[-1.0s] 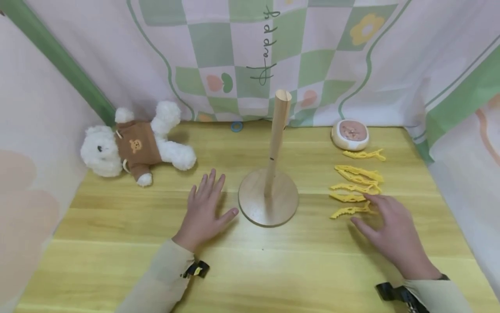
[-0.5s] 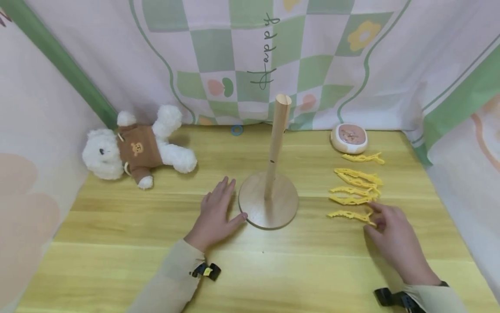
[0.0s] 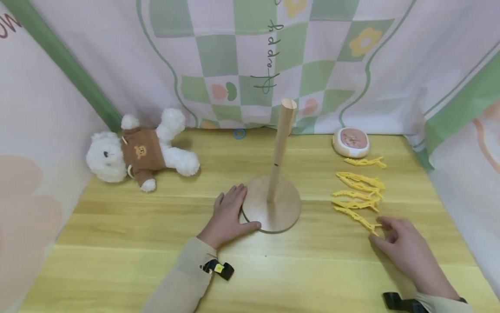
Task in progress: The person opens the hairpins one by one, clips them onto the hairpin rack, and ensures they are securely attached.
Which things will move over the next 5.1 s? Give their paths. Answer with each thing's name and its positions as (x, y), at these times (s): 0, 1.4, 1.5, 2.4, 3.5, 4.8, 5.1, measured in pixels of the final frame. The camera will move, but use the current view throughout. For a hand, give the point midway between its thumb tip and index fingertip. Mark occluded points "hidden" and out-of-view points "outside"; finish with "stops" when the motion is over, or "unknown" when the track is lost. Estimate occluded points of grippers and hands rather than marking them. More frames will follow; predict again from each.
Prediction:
yellow hair clip: (358, 217) (298, 206) (295, 205) (290, 201) (282, 200) (275, 201) (275, 201)
right hand: (383, 228) (321, 219) (319, 218) (312, 208) (305, 206) (331, 193) (346, 192)

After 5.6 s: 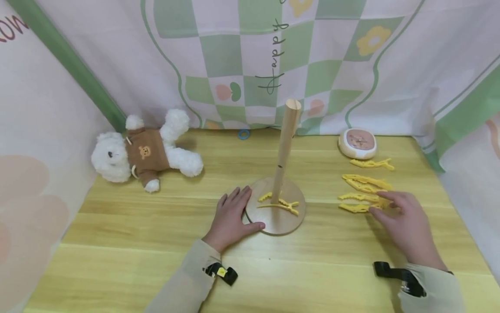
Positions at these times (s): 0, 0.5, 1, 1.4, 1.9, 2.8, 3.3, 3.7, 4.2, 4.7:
yellow hair clip: (359, 209) (361, 208) (366, 213) (366, 216) (372, 210) (368, 209) (344, 205) (324, 202) (302, 202) (298, 201)
right hand: (383, 201) (389, 204) (387, 215) (391, 216) (393, 221) (391, 221) (365, 216) (347, 214) (327, 215) (320, 213)

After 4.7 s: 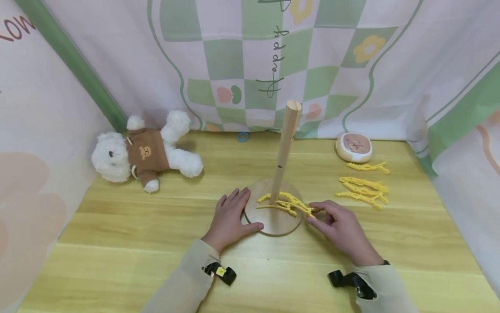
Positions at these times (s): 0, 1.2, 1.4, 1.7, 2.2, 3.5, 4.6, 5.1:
yellow hair clip: (296, 202) (284, 200) (285, 201) (285, 201) (284, 202) (281, 203) stops
yellow hair clip: (360, 197) (360, 197) (360, 197) (360, 197) (360, 197) (360, 197) (352, 195) (350, 195)
right hand: (318, 214) (306, 206) (305, 206) (305, 207) (304, 207) (313, 205) (378, 199) (375, 204)

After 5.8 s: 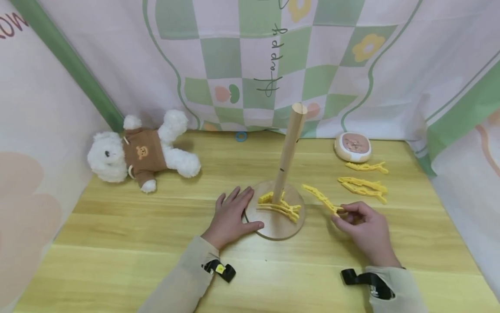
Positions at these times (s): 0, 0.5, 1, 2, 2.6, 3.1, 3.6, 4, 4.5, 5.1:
yellow hair clip: (321, 197) (303, 203) (298, 203) (290, 203) (286, 202) (281, 200) stops
right hand: (346, 214) (329, 221) (324, 219) (315, 214) (314, 210) (308, 209) (312, 205) (335, 200) (365, 194) (394, 198)

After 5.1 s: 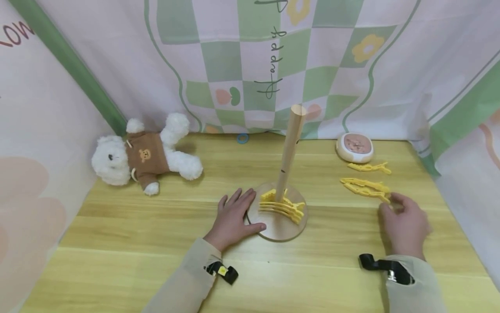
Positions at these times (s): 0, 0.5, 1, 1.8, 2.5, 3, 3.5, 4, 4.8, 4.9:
yellow hair clip: (366, 192) (360, 196) (361, 196) (343, 191) (318, 195) (302, 199) (298, 200) (290, 198) (283, 200) (283, 200)
right hand: (397, 198) (397, 195) (385, 203) (369, 204) (347, 213) (331, 218) (326, 218) (321, 216) (313, 203) (317, 199)

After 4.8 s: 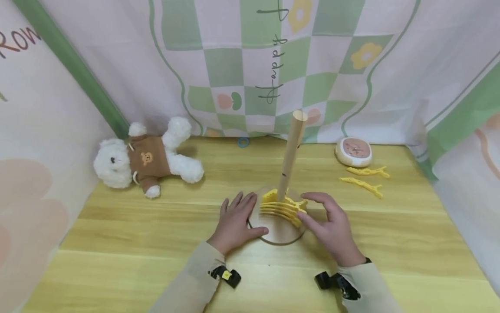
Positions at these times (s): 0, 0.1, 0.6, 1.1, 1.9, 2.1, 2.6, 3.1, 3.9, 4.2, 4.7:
yellow hair clip: (362, 183) (362, 183) (362, 183) (362, 183) (342, 180) (335, 179) (324, 185) (312, 192) (301, 196) (294, 196) (288, 194)
right hand: (312, 206) (317, 202) (354, 186) (378, 187) (368, 189) (362, 188) (354, 196) (343, 204) (328, 207) (323, 207) (315, 206)

